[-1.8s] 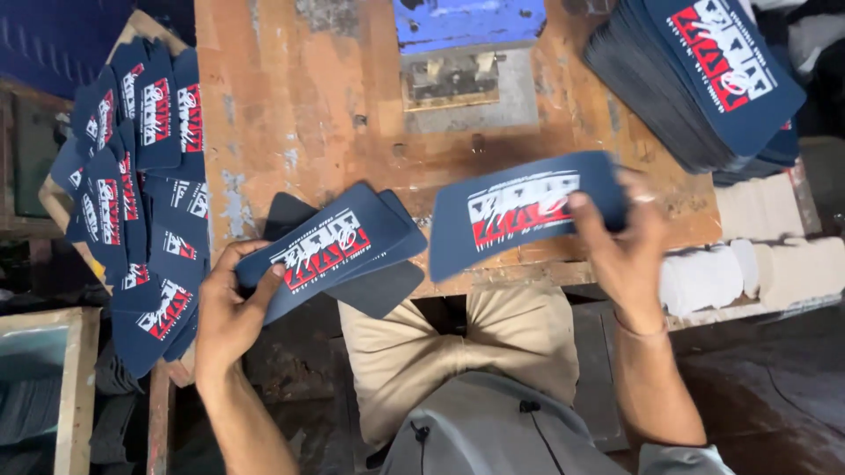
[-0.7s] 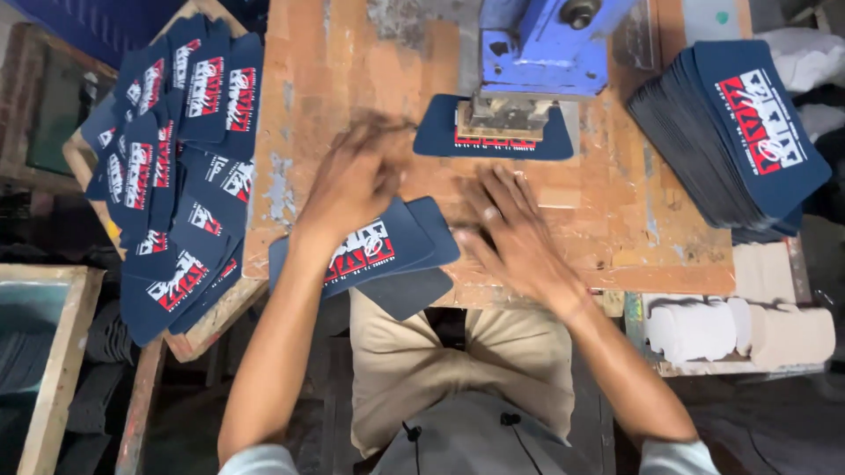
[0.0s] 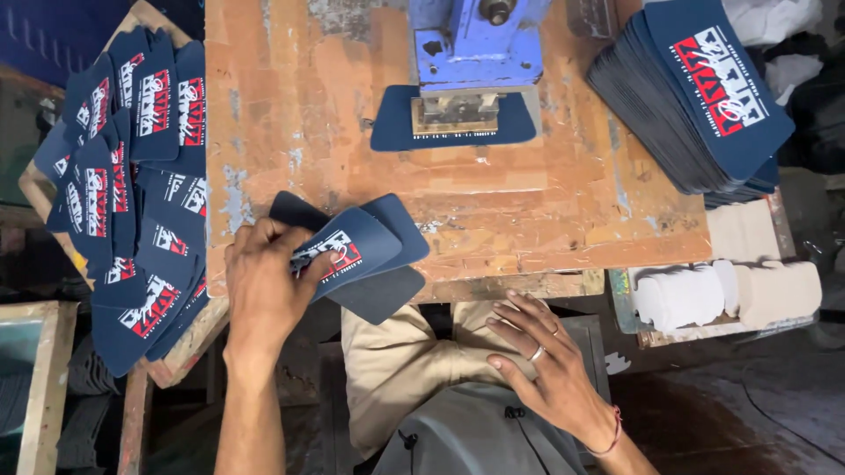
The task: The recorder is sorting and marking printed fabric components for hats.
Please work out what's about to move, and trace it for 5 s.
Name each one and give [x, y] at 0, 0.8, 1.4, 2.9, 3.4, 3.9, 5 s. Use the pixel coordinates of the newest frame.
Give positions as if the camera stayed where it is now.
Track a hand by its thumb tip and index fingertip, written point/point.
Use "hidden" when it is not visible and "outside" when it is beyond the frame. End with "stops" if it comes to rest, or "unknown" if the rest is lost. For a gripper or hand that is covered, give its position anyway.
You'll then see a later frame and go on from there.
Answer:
navy fabric panel with red and white print: [453, 124] [453, 124] [458, 111] [244, 357] [336, 375] hidden hidden
navy fabric panel with red and white print: [335, 253] [270, 279] [239, 252] hidden hidden hidden hidden
navy fabric panel with red and white print: [385, 243] [385, 243] [385, 243] [336, 260] [345, 326] [255, 351] [263, 127]
dark grey fabric piece marked 89: [366, 281] [366, 281] [366, 281] [366, 281] [366, 281] [346, 259] outside
left hand: [335, 262]/[311, 236] [255, 265]/[261, 259] [223, 240]/[231, 213] [205, 398]/[230, 319] [248, 373]/[343, 325] [203, 370]/[260, 312] [206, 19]/outside
right hand: [491, 360]/[491, 324] [538, 197]/[549, 157] [509, 120]/[518, 102] [379, 290]/[359, 253] [368, 333]/[349, 338] [363, 316]/[351, 265] [534, 230]/[547, 192]

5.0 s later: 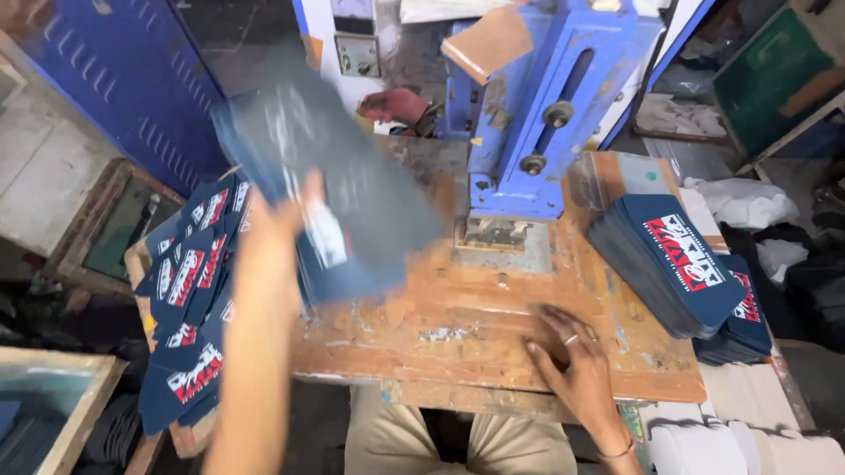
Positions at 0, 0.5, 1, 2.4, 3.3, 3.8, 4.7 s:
navy fabric panel with red and white print: [683, 255] [683, 255] [677, 256] [467, 248] [465, 248] [471, 255] [454, 259]
right hand: [529, 348]/[539, 316] [534, 350]/[540, 330] [633, 294]/[674, 268] [413, 311]/[428, 264] [510, 273]/[519, 251] [521, 280]/[530, 260] [510, 364]/[513, 357]

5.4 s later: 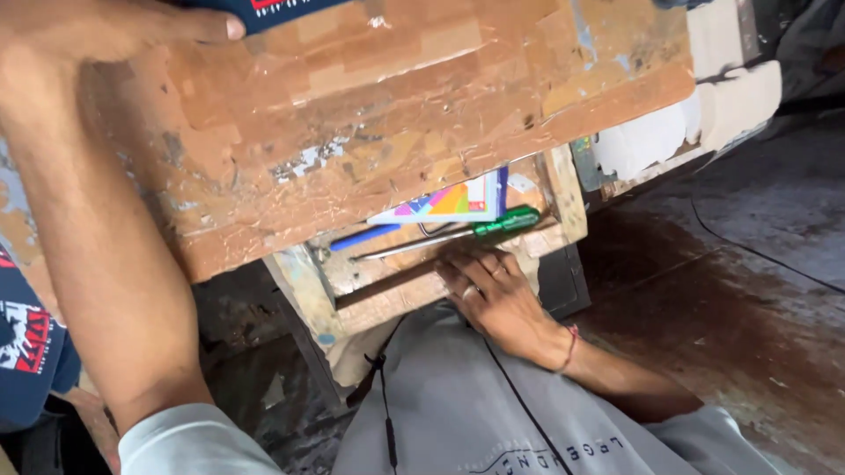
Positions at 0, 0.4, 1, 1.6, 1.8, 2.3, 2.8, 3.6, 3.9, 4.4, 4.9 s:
navy fabric panel with red and white print: [284, 7] [297, 0] outside outside outside outside outside outside stops
blue pen: [375, 234] [375, 234] [482, 245] outside outside outside outside outside outside outside outside
right hand: [453, 295]/[439, 262] [457, 274]/[436, 253] [466, 265]/[452, 248] outside outside outside outside outside outside outside outside

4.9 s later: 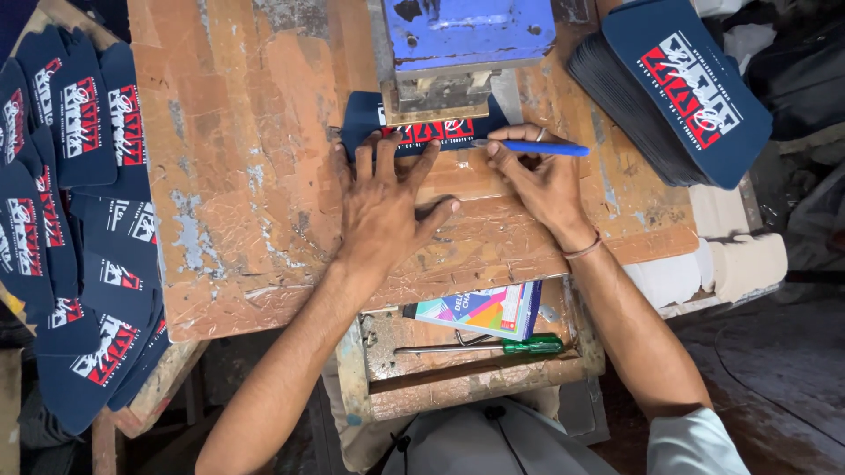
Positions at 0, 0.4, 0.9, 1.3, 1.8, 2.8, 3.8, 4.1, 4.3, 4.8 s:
blue pen: [531, 146] [531, 148] [516, 137] [513, 131] [511, 131] [511, 130] [531, 127] stops
right hand: [492, 150]/[493, 143] [492, 151]/[493, 142] [476, 139]/[479, 137] [471, 135]/[477, 135] [468, 135]/[475, 137] [471, 133]/[477, 137] [490, 133]/[495, 133] stops

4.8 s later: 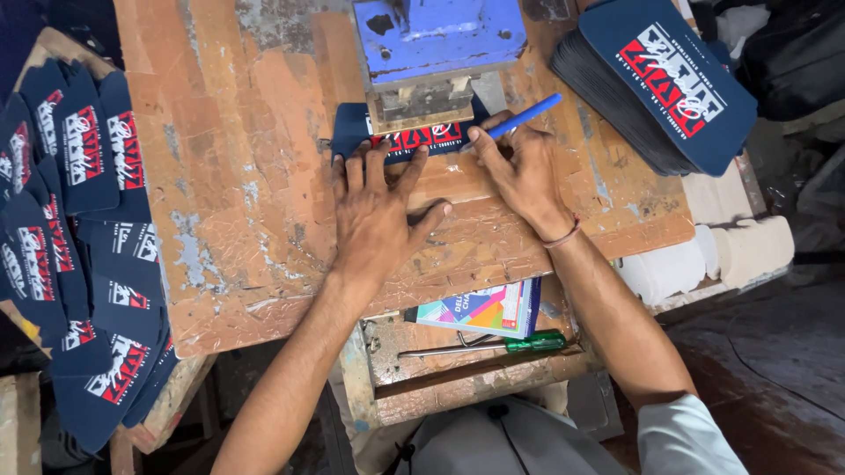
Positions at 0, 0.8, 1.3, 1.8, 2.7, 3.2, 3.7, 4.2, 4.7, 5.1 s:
blue pen: [514, 121] [435, 159] [411, 146] [410, 148] [415, 144] [386, 148] [386, 147] [391, 148] [365, 164] [367, 164]
left hand: [449, 207]/[420, 149] [346, 212]/[326, 163] [345, 209]/[335, 164] [346, 211]/[335, 169] [346, 211]/[336, 170] [346, 212]/[335, 173] stops
right hand: [474, 131]/[479, 134] [409, 166]/[410, 164] [385, 152]/[390, 147] [386, 152]/[392, 150] [388, 153]/[393, 151] [368, 155]/[376, 150] [368, 154]/[376, 153] [367, 157]/[373, 153] [356, 156]/[352, 142] [357, 157]/[352, 144]

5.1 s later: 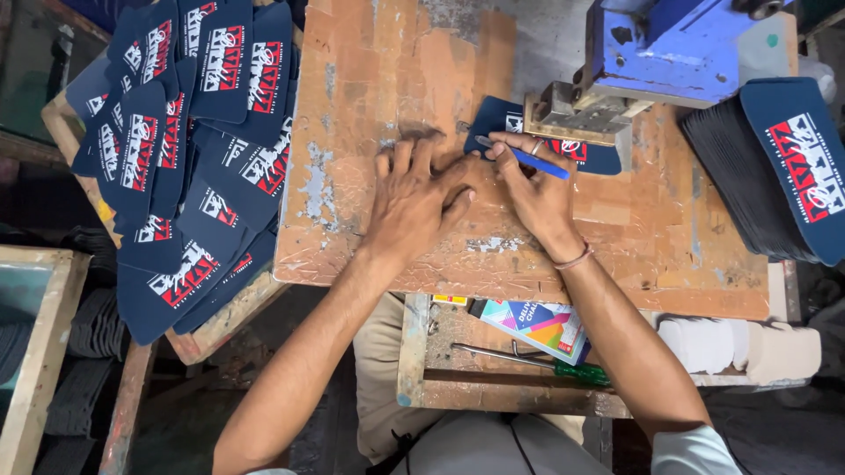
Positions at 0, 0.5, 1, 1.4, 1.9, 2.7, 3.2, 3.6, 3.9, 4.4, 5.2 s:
blue pen: [526, 157] [523, 156] [529, 153] [522, 153] [522, 155] [627, 318] [528, 376] stops
left hand: [469, 198]/[471, 158] [469, 197]/[474, 155] [471, 196]/[475, 154] [470, 197]/[475, 154] [469, 198]/[476, 155] [474, 199]/[465, 147] [468, 194]/[465, 147] [476, 184]/[482, 159] [471, 165]/[478, 155] [478, 226]/[483, 215] [549, 182]/[562, 170]
right hand: [497, 149]/[495, 135] [496, 146]/[494, 133] [502, 146]/[502, 129] [493, 144]/[496, 127] [493, 145]/[497, 127] [572, 325]/[572, 324] [566, 364]/[573, 343] [616, 259]/[619, 249] [618, 246]/[621, 242] stops

